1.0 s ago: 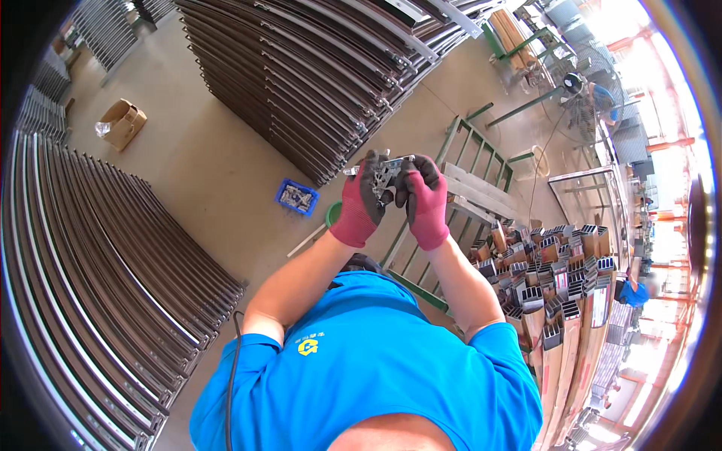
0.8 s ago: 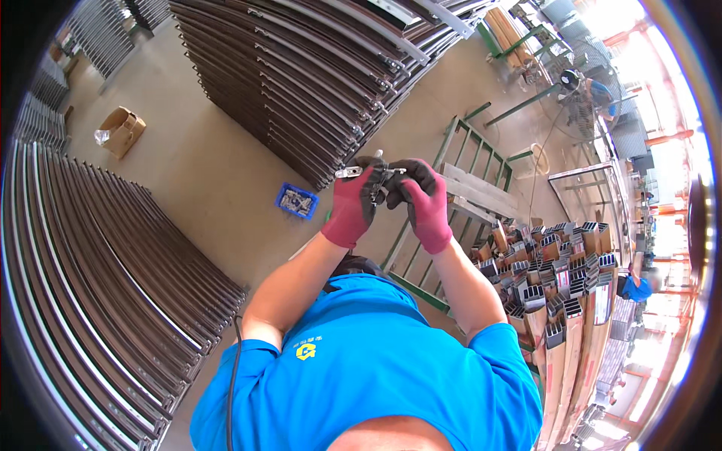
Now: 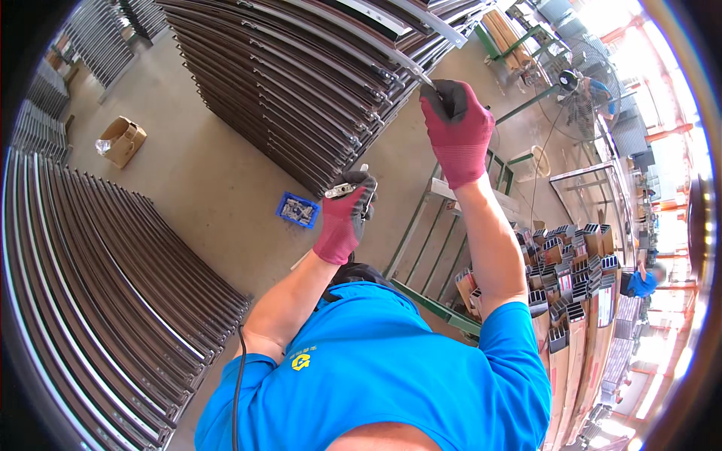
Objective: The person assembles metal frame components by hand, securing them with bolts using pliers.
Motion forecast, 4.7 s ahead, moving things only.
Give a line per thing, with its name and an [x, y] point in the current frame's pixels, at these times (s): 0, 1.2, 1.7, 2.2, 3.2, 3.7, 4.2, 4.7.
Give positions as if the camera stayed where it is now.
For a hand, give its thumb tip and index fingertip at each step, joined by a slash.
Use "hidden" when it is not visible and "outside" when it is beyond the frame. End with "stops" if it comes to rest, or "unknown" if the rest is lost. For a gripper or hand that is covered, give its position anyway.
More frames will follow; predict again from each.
bunch of small metal brackets: [354, 192] [373, 212] [372, 192] [375, 200] [370, 189] [379, 199] [378, 205] [380, 195]
small metal corner bracket: [428, 82] [389, 53] stops
small metal corner bracket: hidden hidden [391, 183] [470, 52] [427, 16] stops
small metal corner bracket: hidden hidden hidden hidden hidden [500, 16] [494, 6] [484, 3]
left hand: [369, 183]/[366, 175] [389, 209]/[390, 202] [390, 196]/[389, 188] [384, 200]/[386, 195] [385, 190]/[381, 183] [395, 200]/[394, 187] [395, 208]/[395, 193] [400, 193]/[401, 180]
right hand: [424, 98]/[436, 91] [369, 214]/[366, 194] [407, 188]/[403, 173] [480, 79]/[491, 63] [400, 165]/[401, 152] [508, 46]/[510, 36] [504, 22]/[516, 25] [496, 22]/[509, 32]

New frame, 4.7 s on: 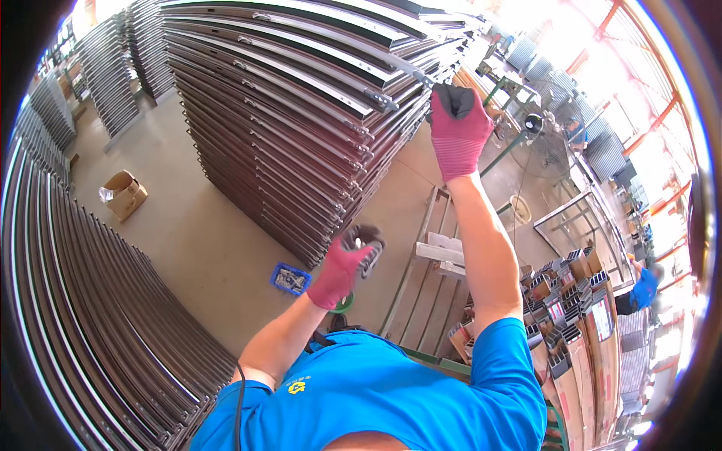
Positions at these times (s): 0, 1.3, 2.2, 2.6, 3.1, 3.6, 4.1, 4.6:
bunch of small metal brackets: [361, 245] [358, 141] [368, 134] hidden hidden hidden hidden hidden
small metal corner bracket: [424, 79] [385, 56] [385, 56] [385, 56] [385, 56] hidden hidden hidden
small metal corner bracket: hidden hidden [399, 145] [446, 54] [442, 37] [451, 40] [358, 262] [337, 308]
left hand: [377, 242]/[377, 231] [354, 124]/[354, 118] [393, 134]/[396, 128] [394, 38]/[397, 15] outside [389, 14]/[385, 14] [345, 304]/[335, 301] [321, 337]/[324, 337]
right hand: [436, 91]/[447, 97] [377, 155]/[380, 137] [413, 161]/[415, 142] [458, 74]/[467, 75] [454, 51]/[464, 54] [445, 58]/[451, 42] [346, 308]/[335, 307] [340, 302]/[337, 297]

